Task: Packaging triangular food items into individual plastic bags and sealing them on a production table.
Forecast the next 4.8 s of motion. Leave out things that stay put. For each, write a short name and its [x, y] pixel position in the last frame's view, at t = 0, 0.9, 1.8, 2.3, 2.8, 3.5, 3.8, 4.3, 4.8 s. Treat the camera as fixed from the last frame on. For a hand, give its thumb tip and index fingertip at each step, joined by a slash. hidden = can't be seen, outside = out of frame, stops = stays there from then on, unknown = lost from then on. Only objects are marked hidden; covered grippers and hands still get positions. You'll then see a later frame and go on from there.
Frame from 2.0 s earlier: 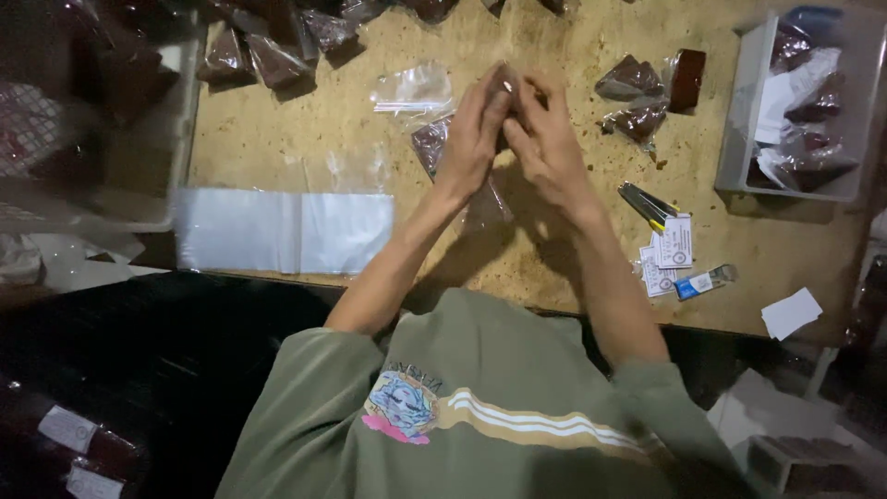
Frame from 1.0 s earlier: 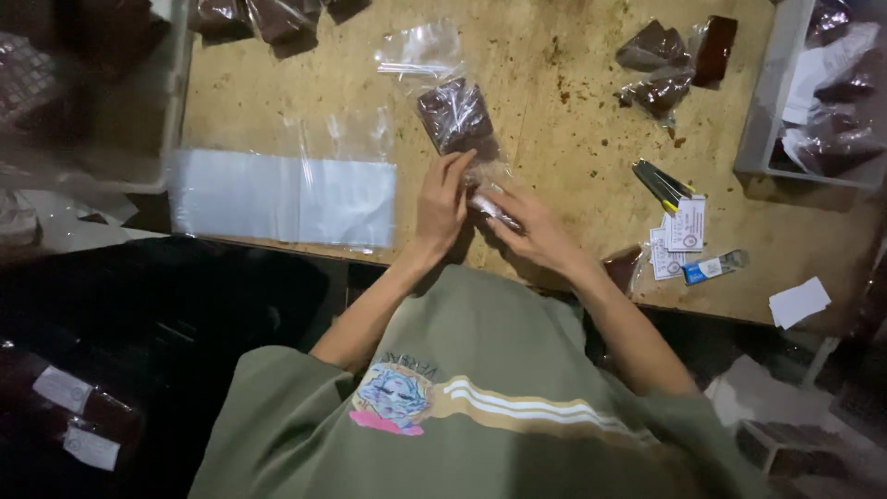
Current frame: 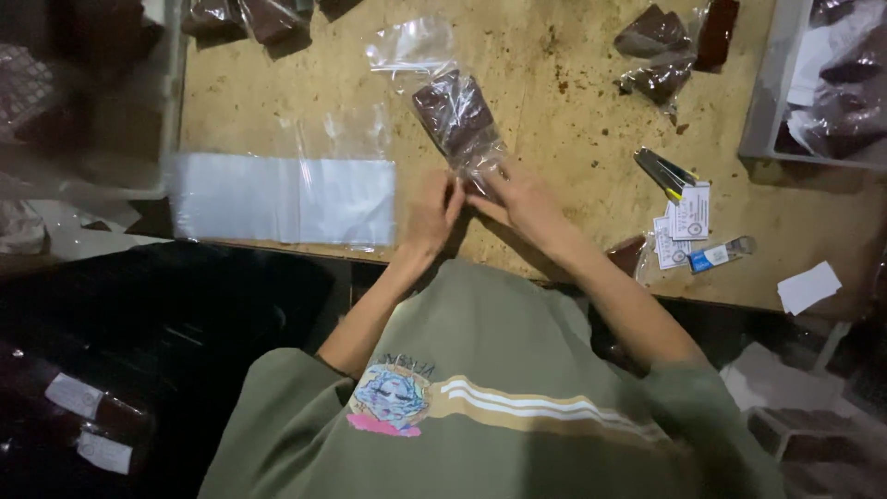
long clear bag of brown wedges: [460, 122] [460, 122] [444, 118] [441, 107] [435, 116] [419, 96] stops
wrapped brown food wedge: [480, 175] [482, 151] [465, 140] [455, 137] [444, 133] [444, 133] [444, 133] hidden hidden
wrapped brown food wedge: hidden hidden hidden hidden [490, 188] [492, 120] [499, 160] [513, 118] [522, 139]
wrapped brown food wedge: [274, 19] [274, 19] [274, 19] [274, 19] [274, 19] outside outside [447, 104] [494, 135]
left hand: [462, 188]/[458, 188] [477, 180]/[477, 193] [498, 202]/[492, 192] [498, 160]/[487, 148] [389, 106]/[368, 98] [306, 1]/outside outside [437, 108]/[455, 91] [482, 122]/[488, 86]
right hand: [473, 198]/[479, 170] [490, 173]/[504, 143] [487, 167]/[493, 149] [545, 150]/[489, 130] [504, 166]/[495, 159] [486, 131]/[478, 138] [503, 174]/[500, 148] [519, 142]/[511, 111] [510, 159]/[526, 104]

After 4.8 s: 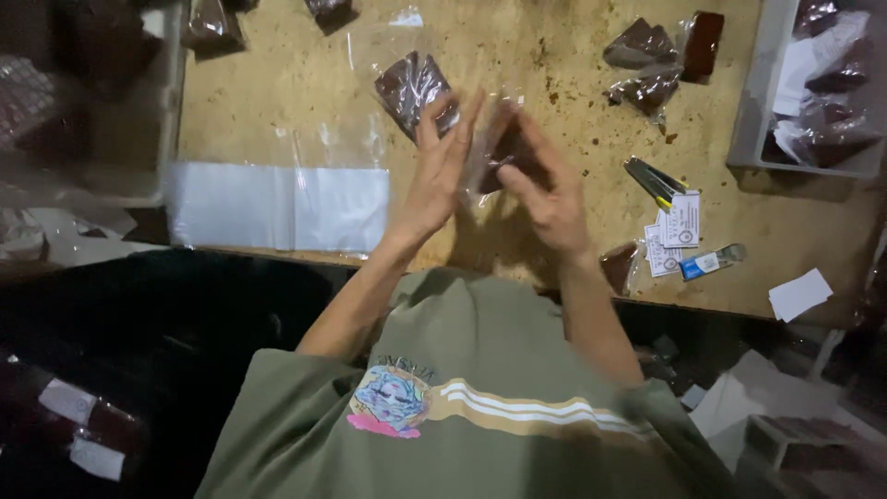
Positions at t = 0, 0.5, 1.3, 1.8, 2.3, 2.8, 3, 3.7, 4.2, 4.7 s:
long clear bag of brown wedges: [420, 104] [428, 115] [436, 95] [446, 89] [433, 83] [424, 55] [430, 64] [432, 64] [441, 64] [441, 64]
wrapped brown food wedge: [510, 150] [504, 213] hidden hidden hidden hidden hidden hidden hidden hidden
white printed paper label: [679, 220] [679, 220] [679, 220] [679, 220] [679, 220] [679, 220] [679, 220] [687, 217] [715, 199] [547, 191]
left hand: [470, 133]/[477, 98] [498, 188]/[500, 153] [460, 140]/[463, 109] [459, 179]/[463, 133] [438, 188]/[464, 139] [435, 175]/[464, 119] [445, 188]/[471, 134] [442, 190]/[472, 134] [552, 199]/[554, 152] [532, 193]/[522, 159]
right hand: [499, 169]/[513, 116] [492, 230]/[531, 163] [505, 205]/[512, 219] [465, 159]/[457, 111] [458, 129]/[470, 81] [533, 166]/[541, 131] [689, 187]/[700, 172] [700, 208]/[711, 208] [713, 202]/[720, 203] [540, 211]/[549, 213]

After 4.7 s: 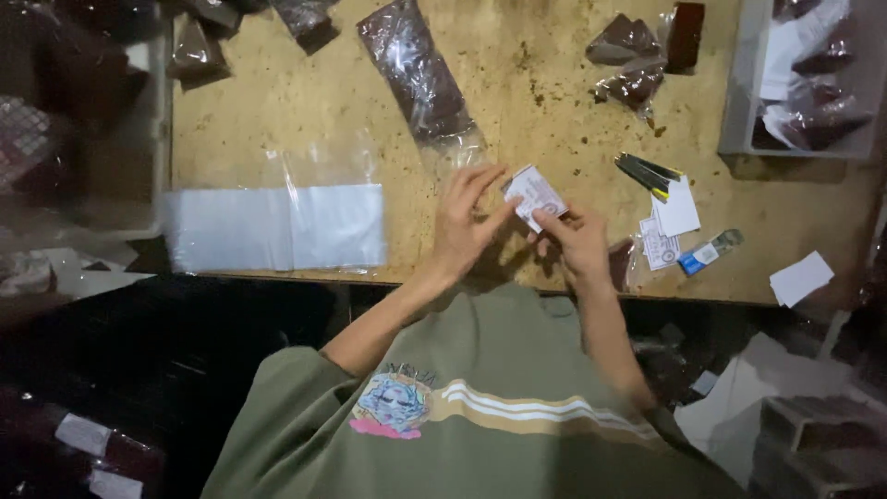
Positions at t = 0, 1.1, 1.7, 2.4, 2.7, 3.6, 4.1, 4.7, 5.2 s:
long clear bag of brown wedges: [419, 80] [418, 96] [425, 107] [422, 108] [426, 107] [427, 119] [435, 105] [451, 123] [451, 123]
white printed paper label: [534, 197] [482, 216] [466, 160] [483, 153] [468, 142] [443, 124] [429, 93] [440, 107] [440, 107]
left hand: [519, 199]/[507, 167] [467, 183]/[476, 172] [509, 217]/[517, 214] [523, 179]/[501, 182] [525, 185]/[501, 166] [510, 195]/[499, 196] [468, 137]/[464, 135] unknown
right hand: [529, 215]/[539, 216] [481, 213]/[483, 223] [499, 173]/[490, 177] [503, 155]/[497, 172] [487, 131]/[479, 161] [473, 137]/[477, 163] [491, 204]/[488, 195] [544, 220]/[540, 214] [556, 196]/[545, 199]

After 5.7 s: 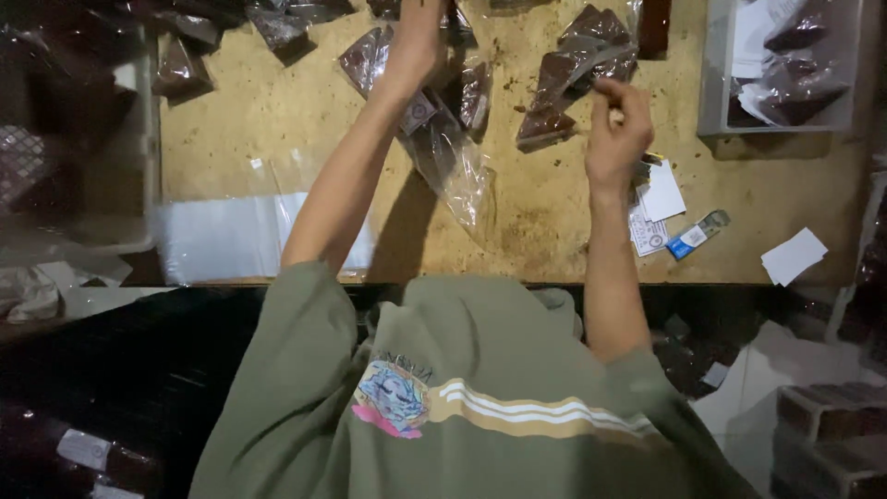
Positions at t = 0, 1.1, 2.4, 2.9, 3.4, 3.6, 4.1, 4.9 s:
long clear bag of brown wedges: [423, 122] [423, 122] [393, 104] [397, 108] [390, 108] stops
white printed paper label: [417, 112] [417, 112] [397, 99] [401, 102] [397, 104] stops
wrapped brown food wedge: [561, 76] [520, 127] [552, 189] [503, 217] [466, 211] [454, 212] [449, 174] [457, 163]
wrapped brown food wedge: hidden [430, 128] [532, 191] [487, 213] [456, 209] [446, 210] [442, 169] [448, 153]
left hand: [417, 43]/outside [424, 121]/[423, 99] [458, 215]/[461, 160] [454, 186]/[459, 170] [438, 199]/[441, 173] [427, 204]/[432, 180] [446, 217]/[440, 224] [472, 211]/[469, 206]
right hand: [597, 101]/[596, 84] [519, 160]/[513, 113] [533, 219]/[564, 169] [494, 227]/[478, 195] [463, 221]/[448, 195] [454, 221]/[435, 199] [445, 191]/[448, 164] [463, 162]/[462, 162]

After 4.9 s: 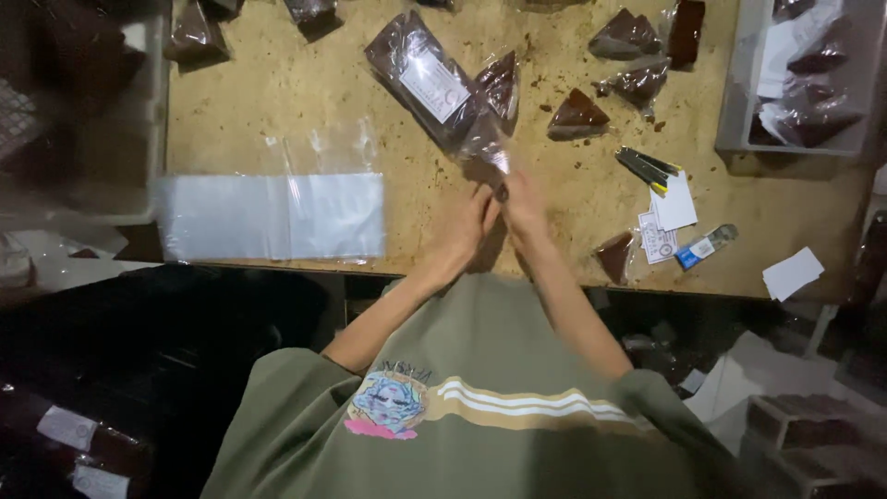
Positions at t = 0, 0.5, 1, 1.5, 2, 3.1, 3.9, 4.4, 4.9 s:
long clear bag of brown wedges: [435, 91] [429, 104] [411, 127] [516, 176] [532, 166] [528, 140] [479, 156] [483, 165] [493, 166]
white printed paper label: [434, 86] [426, 94] [402, 118] [484, 218] hidden hidden hidden hidden hidden
wrapped brown food wedge: [488, 155] [477, 164] [471, 162] hidden hidden hidden hidden hidden hidden
wrapped brown food wedge: [478, 144] [467, 150] [456, 154] hidden hidden hidden hidden hidden hidden
left hand: [498, 205]/[493, 200] [508, 218]/[506, 213] [510, 223]/[509, 213] [518, 187]/[532, 137] [522, 181]/[524, 130] [534, 141]/[533, 133] [467, 151]/[475, 161] [488, 195]/[480, 183] [482, 170]/[471, 165]
right hand: [496, 154]/[491, 154] [482, 168]/[481, 165] [475, 147]/[469, 131] [654, 101]/[702, 94] [655, 156]/[660, 136] unknown

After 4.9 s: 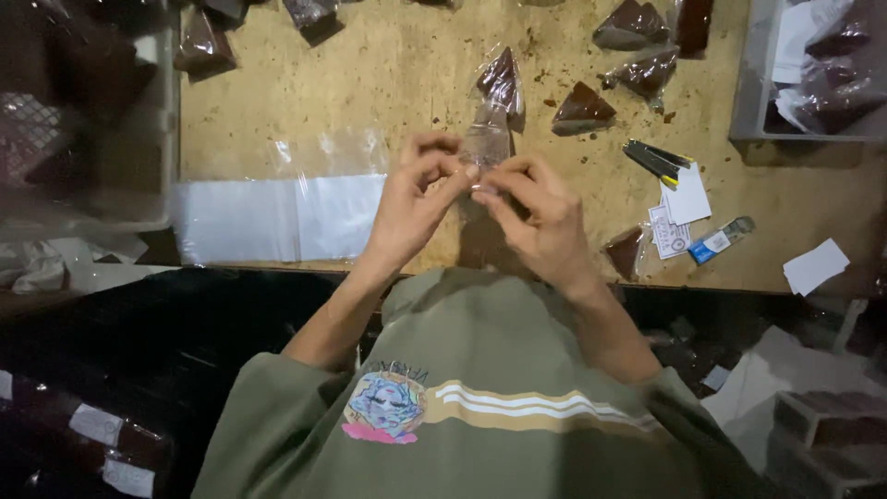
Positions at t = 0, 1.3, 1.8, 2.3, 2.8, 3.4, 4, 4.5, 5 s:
long clear bag of brown wedges: [485, 166] [530, 152] [525, 142] [533, 145] [534, 145] [378, 44] [398, 91] stops
metal stapler with yellow tips: [656, 161] [602, 124] [611, 116] [624, 120] [627, 118] [570, 109] [535, 142] [518, 151] [520, 212]
left hand: [475, 171]/[464, 166] [552, 141]/[552, 131] [553, 140]/[557, 129] [576, 137]/[580, 131] [575, 139]/[580, 134] [418, 97]/[424, 95] [539, 164]/[534, 129] [509, 156]/[515, 140] [520, 211]/[520, 190]
right hand: [479, 190]/[482, 180] [634, 71]/[598, 112] [664, 60]/[613, 105] [688, 58]/[620, 104] [697, 53]/[631, 104] [583, 108]/[583, 95] [548, 152]/[560, 123] [526, 160]/[538, 136] [520, 223]/[534, 208]

